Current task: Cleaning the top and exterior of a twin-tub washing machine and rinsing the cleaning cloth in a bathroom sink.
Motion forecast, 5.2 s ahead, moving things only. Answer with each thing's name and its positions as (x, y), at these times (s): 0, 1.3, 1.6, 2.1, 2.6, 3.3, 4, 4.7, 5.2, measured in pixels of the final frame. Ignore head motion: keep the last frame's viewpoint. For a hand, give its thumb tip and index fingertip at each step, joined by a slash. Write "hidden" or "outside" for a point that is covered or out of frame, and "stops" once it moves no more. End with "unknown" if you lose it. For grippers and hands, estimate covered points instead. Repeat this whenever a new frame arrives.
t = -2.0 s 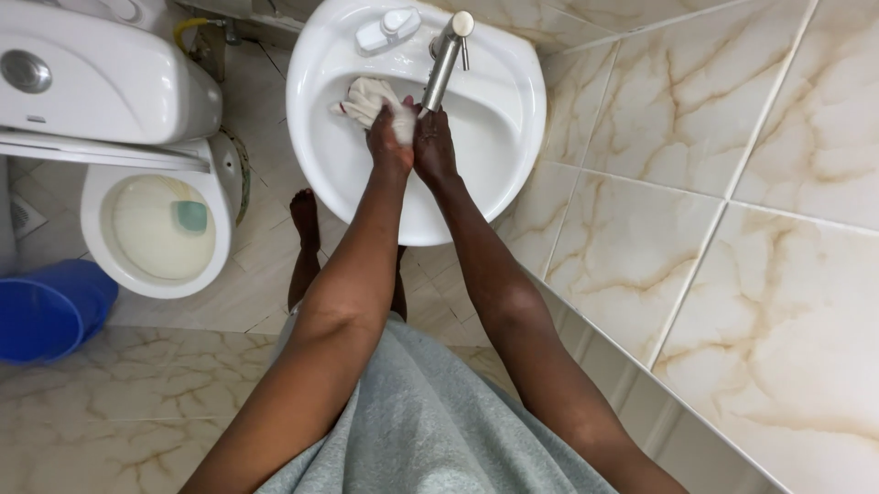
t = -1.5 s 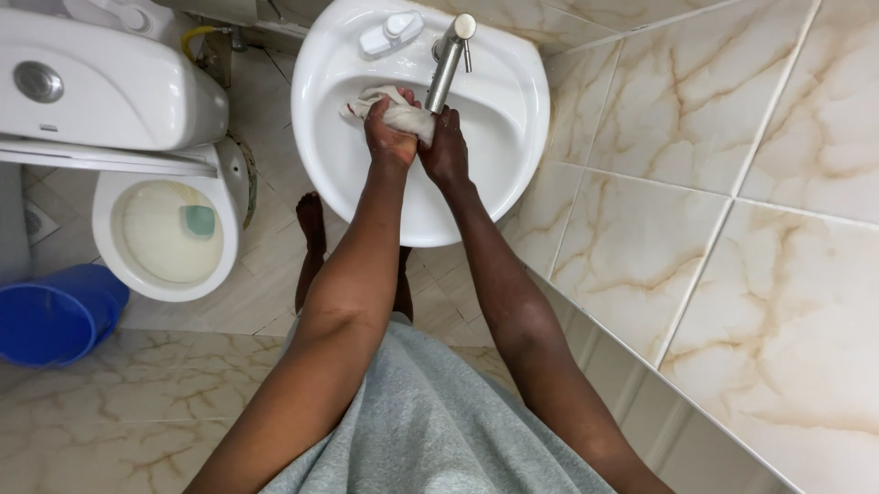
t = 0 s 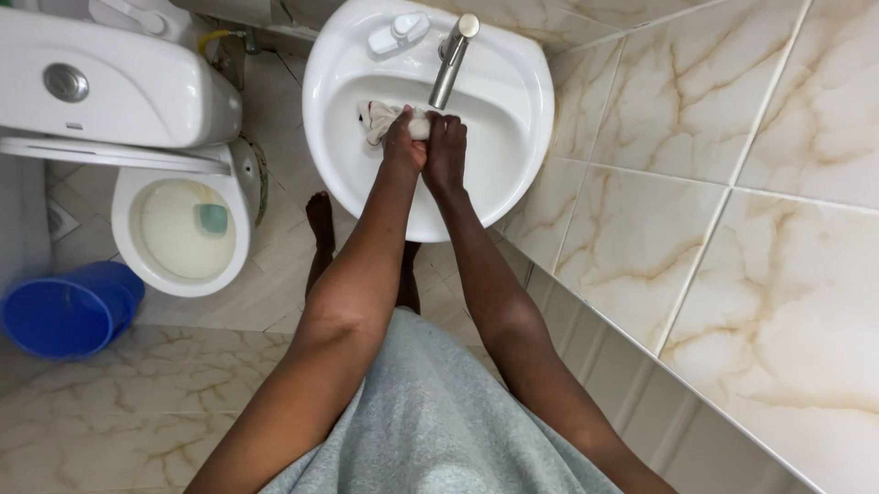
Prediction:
cream cloth with red stripe: (390, 123) (432, 164) (425, 154) (433, 159) (442, 168) (434, 140) (398, 108) (415, 91) (431, 142)
left hand: (404, 106)/(408, 108) (439, 151)/(441, 154) (442, 163)/(438, 170) (438, 142)/(446, 161) (454, 160)/(446, 163) (446, 155)/(427, 153) (432, 104)/(431, 103) (440, 127)/(432, 98) (418, 113)/(439, 130)
right hand: (424, 133)/(431, 112) (430, 132)/(431, 123) (420, 134)/(423, 118) (494, 132)/(453, 98) (445, 121)/(452, 122) (431, 112)/(437, 110) (447, 143)/(447, 123) (428, 163)/(426, 155) (459, 115)/(425, 121)

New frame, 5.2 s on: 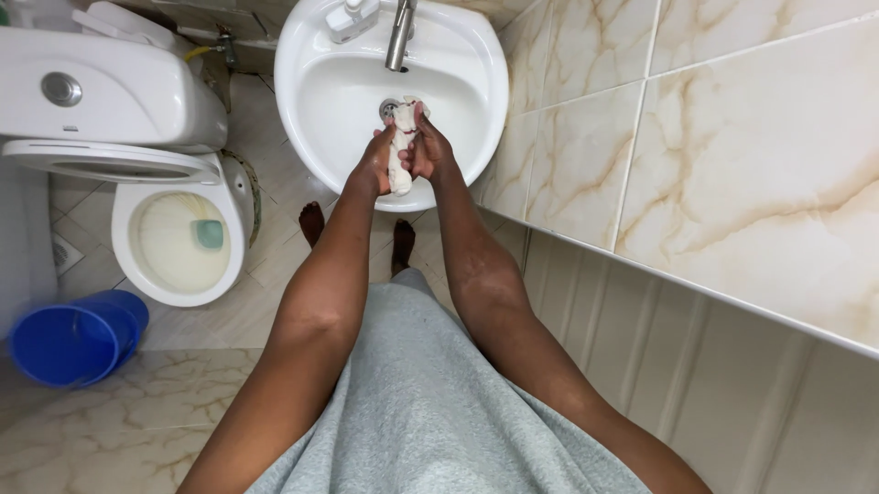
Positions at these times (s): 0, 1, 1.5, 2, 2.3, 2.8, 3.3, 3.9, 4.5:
cream cloth with red stripe: (402, 141) (414, 139) (397, 123) (410, 128) (404, 133) (405, 128) (408, 125) (397, 114) (393, 112)
left hand: (387, 115)/(409, 130) (431, 147)/(427, 153) (405, 141)/(398, 151) (399, 149)/(392, 142) (384, 133)/(387, 113) (391, 137)/(386, 110) (404, 141)/(390, 123) (386, 117)/(380, 109) (371, 113)/(373, 101)
right hand: (426, 113)/(395, 122) (405, 89)/(409, 95) (387, 130)/(389, 96) (423, 123)/(423, 110) (410, 156)/(414, 150) (411, 129)/(422, 112) (431, 119)/(422, 107) (419, 115)/(432, 101) (427, 116)/(420, 112)

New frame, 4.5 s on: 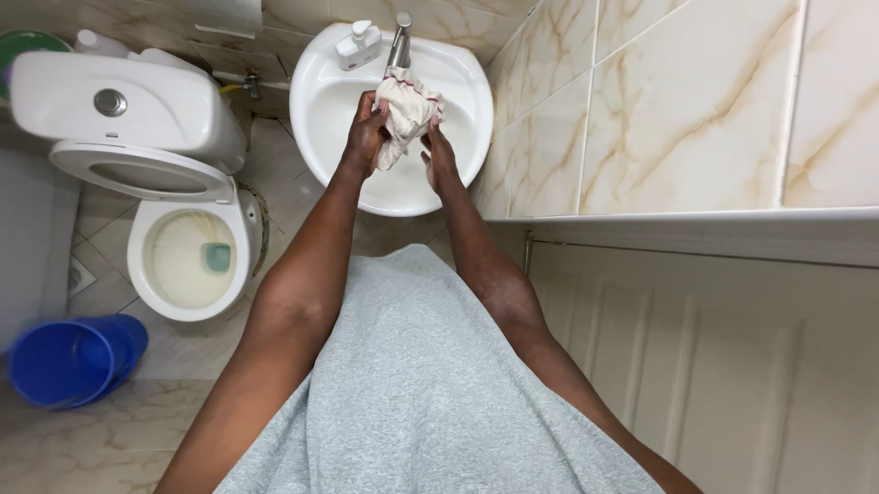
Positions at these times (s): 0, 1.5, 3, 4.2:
cream cloth with red stripe: (405, 113) (154, 239) outside outside
left hand: (386, 103)/(389, 94) (114, 248)/(103, 244) outside outside
right hand: (434, 120)/(428, 122) (141, 233)/(132, 206) outside outside

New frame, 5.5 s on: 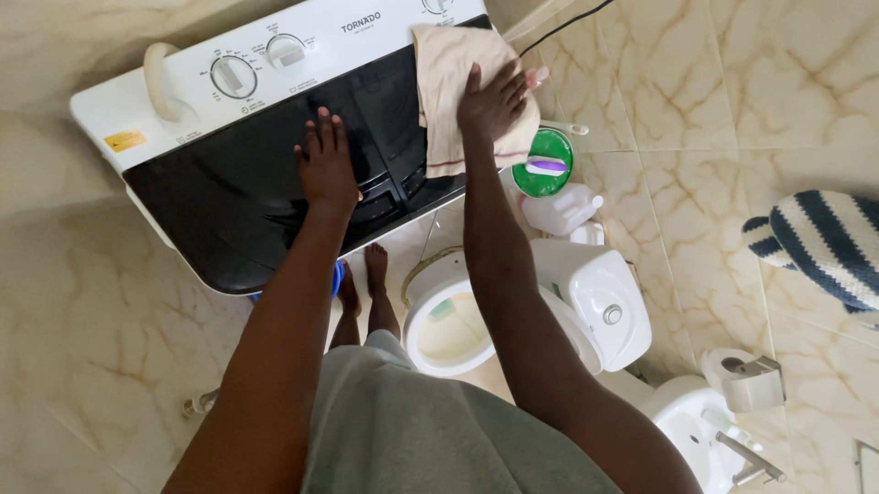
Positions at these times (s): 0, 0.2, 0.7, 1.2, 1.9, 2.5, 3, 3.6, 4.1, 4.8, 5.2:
cream cloth with red stripe: (471, 99) (462, 137) (437, 144) (433, 118) (445, 134) (444, 132) (444, 138) (447, 117) (449, 97) (364, 152) (243, 200)
left hand: (360, 197)/(335, 117) (354, 176)/(338, 118) (349, 165)/(336, 120) (348, 151)/(332, 115) (379, 123)/(387, 87) (376, 126)/(384, 89) (377, 122)/(386, 89) (374, 120)/(385, 84) (319, 196)/(279, 149) (251, 264)/(185, 240) (213, 272)/(194, 250)
right hand: (472, 67)/(514, 59) (457, 125)/(489, 103) (419, 137)/(433, 104) (418, 63)/(449, 49) (439, 72)/(443, 73) (440, 72)/(439, 77) (443, 84)/(442, 85) (420, 101)/(432, 73) (437, 59)/(468, 34) (323, 150)/(335, 110) (208, 219)/(212, 173)

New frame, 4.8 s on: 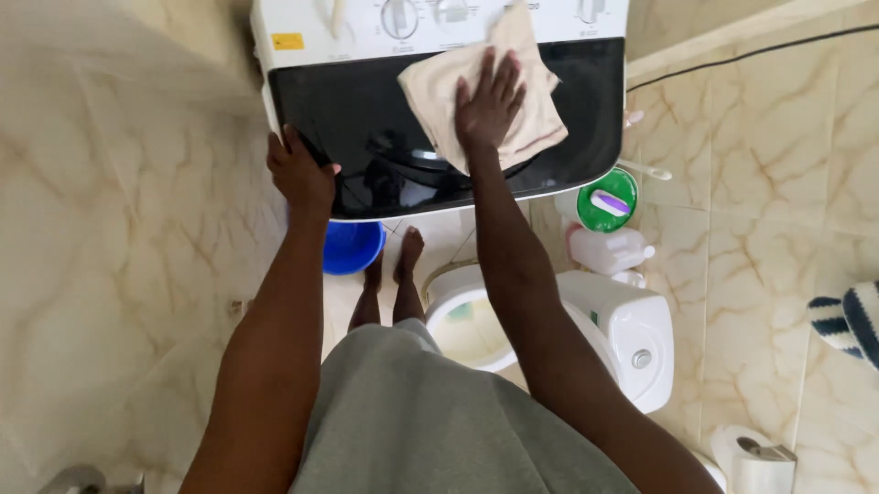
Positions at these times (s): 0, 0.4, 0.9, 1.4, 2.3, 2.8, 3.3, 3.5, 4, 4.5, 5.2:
cream cloth with red stripe: (483, 99) (363, 101) (430, 111) (385, 162) (447, 179) (427, 175) (421, 177) (423, 178) (418, 181) (415, 178) (487, 181)
left hand: (339, 168)/(294, 121) (299, 165)/(292, 137) (315, 176)/(298, 180) (317, 194)/(308, 179) (387, 193)/(350, 147) (383, 205)/(348, 151) (370, 196)/(350, 149) (368, 201)/(348, 151) (366, 200)/(350, 152) (363, 196)/(347, 153) (385, 206)/(345, 150)
right hand: (449, 83)/(474, 49) (325, 106)/(347, 65) (405, 94)/(436, 64) (361, 199)/(347, 164) (423, 182)/(419, 165) (399, 166)/(396, 150) (393, 165)/(385, 144) (400, 167)/(390, 150) (398, 170)/(393, 147) (394, 166)/(391, 146) (470, 179)/(463, 165)

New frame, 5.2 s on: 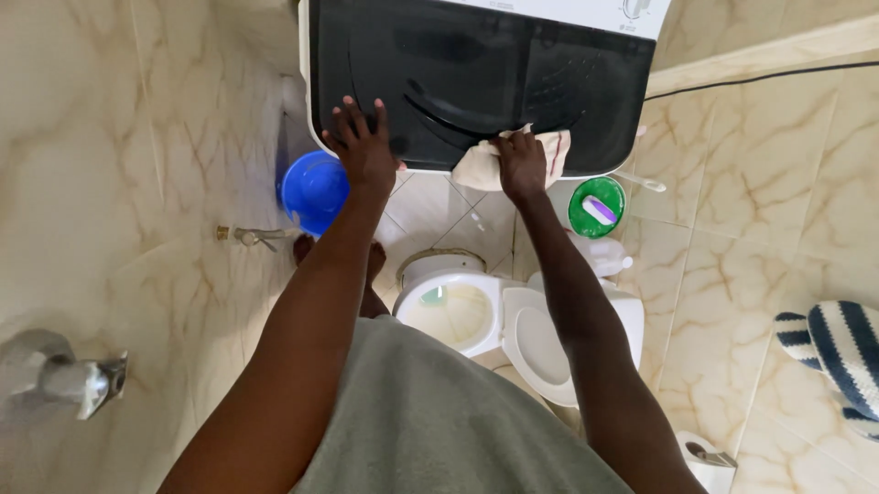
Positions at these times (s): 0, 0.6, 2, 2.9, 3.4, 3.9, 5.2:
cream cloth with red stripe: (511, 158) (472, 143) (588, 109) (454, 179) (461, 165) (451, 162) (538, 75)
large black washing machine lid: (419, 85) (419, 85) (419, 85) (419, 85) (419, 85) (422, 85) outside
left hand: (405, 167)/(378, 100) (433, 160)/(410, 95) (485, 156)/(504, 103) (435, 178)/(439, 139) (424, 176)/(412, 144) (413, 163)/(404, 144) outside
right hand: (495, 152)/(490, 138) (492, 129)/(501, 114) (582, 109)/(615, 90) (485, 163)/(469, 163) (498, 154)/(482, 149) (487, 155)/(472, 159) (594, 66)/(569, 40)

